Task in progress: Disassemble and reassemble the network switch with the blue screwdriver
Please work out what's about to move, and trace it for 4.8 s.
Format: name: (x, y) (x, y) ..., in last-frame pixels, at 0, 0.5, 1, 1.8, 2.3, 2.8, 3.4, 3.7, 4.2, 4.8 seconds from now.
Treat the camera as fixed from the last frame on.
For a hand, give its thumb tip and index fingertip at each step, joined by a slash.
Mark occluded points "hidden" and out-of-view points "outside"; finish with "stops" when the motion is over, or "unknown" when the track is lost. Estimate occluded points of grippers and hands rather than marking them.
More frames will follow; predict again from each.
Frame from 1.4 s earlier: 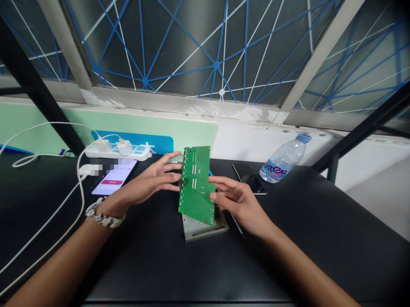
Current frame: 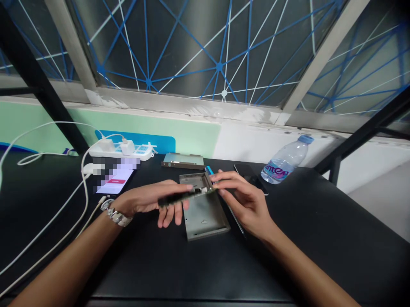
green circuit board: (187, 195) (200, 196) (197, 188) (193, 186) (201, 192) (203, 188) (201, 185) (195, 172) (186, 187) (198, 192)
left hand: (191, 190)/(186, 211) (193, 192)/(199, 191) (193, 185)/(197, 180) (191, 176)/(191, 181) (198, 187)/(194, 193) (188, 168)/(189, 180) (178, 160)/(189, 179) (173, 156)/(190, 175) (168, 155)/(182, 176) (195, 177)/(190, 179)
right hand: (222, 193)/(213, 190) (215, 197)/(217, 176) (204, 205)/(202, 187) (206, 193)/(211, 194) (204, 201)/(206, 206) (206, 196)/(206, 199) (212, 187)/(206, 194) (211, 191)/(211, 188) (219, 187)/(212, 176) (218, 193)/(221, 160)

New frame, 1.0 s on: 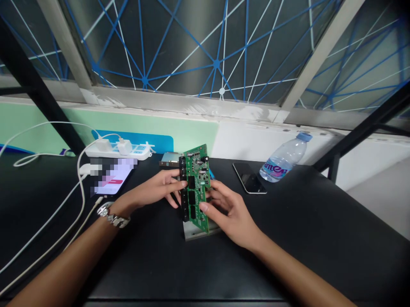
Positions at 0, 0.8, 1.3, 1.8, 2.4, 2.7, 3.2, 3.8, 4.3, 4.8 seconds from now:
green circuit board: (195, 188) (191, 185) (198, 192) (200, 188) (199, 184) (193, 172) (183, 187) (196, 192) (188, 192) (189, 190)
left hand: (190, 184)/(194, 180) (188, 176)/(189, 180) (195, 186)/(191, 192) (185, 168)/(186, 180) (175, 159)/(186, 178) (170, 155)/(188, 175) (164, 154)/(179, 175) (193, 176)/(188, 178) (193, 176)/(188, 172) (193, 177)/(190, 172)
right hand: (201, 204)/(199, 187) (204, 193)/(208, 193) (202, 201)/(204, 205) (203, 196)/(203, 199) (209, 187)/(203, 193) (208, 190)/(209, 187) (216, 186)/(210, 175) (216, 192)/(219, 159) (196, 234)/(202, 174) (189, 241)/(200, 173)

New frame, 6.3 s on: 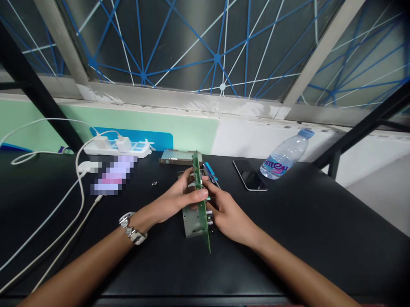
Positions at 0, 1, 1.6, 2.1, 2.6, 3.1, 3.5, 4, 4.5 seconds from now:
green circuit board: (201, 196) (201, 196) (188, 184) (179, 196) (181, 194) (183, 193) (184, 192) (185, 192) (180, 185)
left hand: (207, 190)/(206, 170) (194, 172)/(201, 166) (181, 161)/(187, 163) (188, 171)/(189, 172) (191, 172)/(197, 164) (189, 172)/(198, 171) (188, 171)/(196, 170) (186, 171)/(195, 171) (178, 171)/(182, 173)
right hand: (201, 204)/(192, 177) (202, 200)/(196, 179) (198, 214)/(200, 173) (179, 254)/(184, 182) (181, 253)/(178, 194) (186, 244)/(183, 211) (193, 234)/(187, 219) (196, 232)/(192, 219) (204, 218)/(213, 223)

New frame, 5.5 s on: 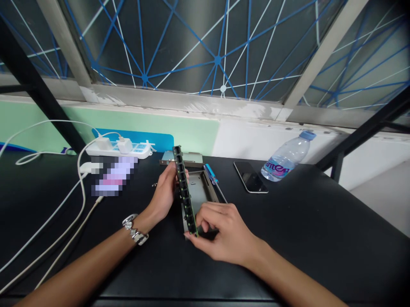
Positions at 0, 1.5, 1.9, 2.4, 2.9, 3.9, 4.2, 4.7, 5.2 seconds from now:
green circuit board: (184, 191) (198, 184) (201, 189) (198, 182) (192, 184) (205, 177) (203, 178) (198, 191) (185, 192)
left hand: (181, 166)/(185, 172) (194, 182)/(194, 157) (200, 188)/(196, 158) (194, 180)/(191, 155) (183, 165)/(187, 159) (181, 170)/(193, 169) (179, 168)/(190, 163) (181, 169)/(183, 157) (190, 176)/(197, 175)
right hand: (191, 233)/(205, 232) (209, 203)/(202, 178) (207, 209)/(201, 181) (209, 203)/(204, 180) (208, 204)/(210, 173) (215, 187)/(211, 178) (215, 190)/(212, 171) (215, 199)/(210, 179) (215, 200)/(208, 187)

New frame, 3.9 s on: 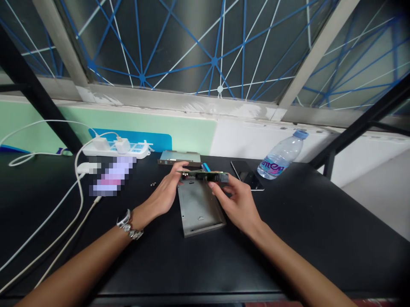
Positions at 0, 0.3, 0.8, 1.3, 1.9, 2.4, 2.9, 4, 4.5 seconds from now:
green circuit board: (203, 176) (201, 177) (196, 189) (184, 190) (179, 179) (175, 189) (195, 169) (210, 191) (192, 193)
left hand: (180, 169)/(191, 168) (178, 167)/(188, 162) (179, 167)/(181, 156) (188, 174)/(195, 173) (186, 175)/(198, 177) (180, 176)/(197, 177) (174, 165)/(188, 168) (212, 196)/(200, 172) (184, 171)/(181, 167)
right hand: (212, 184)/(209, 176) (213, 188)/(210, 169) (213, 196)/(207, 177) (213, 197)/(206, 184) (211, 207)/(213, 191) (211, 199)/(211, 187) (205, 198)/(209, 195) (197, 215)/(196, 206) (209, 198)/(212, 196)

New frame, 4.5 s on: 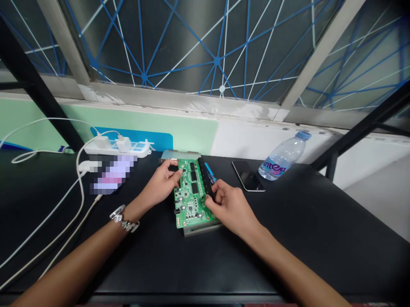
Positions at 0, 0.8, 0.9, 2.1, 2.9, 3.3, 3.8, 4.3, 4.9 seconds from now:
green circuit board: (192, 193) (192, 204) (192, 204) (195, 202) (194, 203) (193, 203) (188, 204) (184, 207) (184, 207)
gray metal switch chassis tray: (201, 228) (201, 228) (201, 228) (198, 206) (195, 205) (194, 204) (189, 206) stops
blue screwdriver: (211, 175) (211, 175) (211, 175) (211, 175) (211, 175) (211, 175) (211, 175) (219, 191) (236, 173)
left hand: (185, 170)/(182, 167) (185, 187)/(184, 177) (185, 187)/(185, 179) (162, 175)/(163, 176) (153, 182)/(155, 184) (157, 178)/(159, 182) (179, 176)/(179, 180) (186, 179)/(187, 183) (188, 173)/(190, 176)
right hand: (209, 198)/(213, 196) (209, 204)/(213, 202) (210, 204)/(213, 201) (216, 211)/(211, 188) (215, 221)/(208, 189) (213, 220)/(207, 189) (206, 220)/(202, 190) (217, 195)/(222, 194) (222, 174)/(224, 177)

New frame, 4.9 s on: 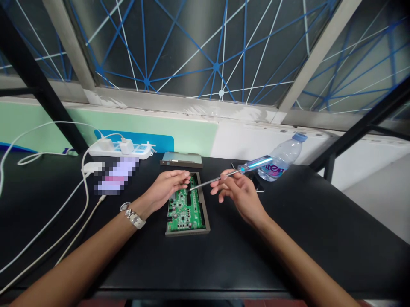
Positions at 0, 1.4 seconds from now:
blue screwdriver: (234, 173) (249, 172)
right hand: (222, 175)/(224, 177) (231, 172)/(230, 171)

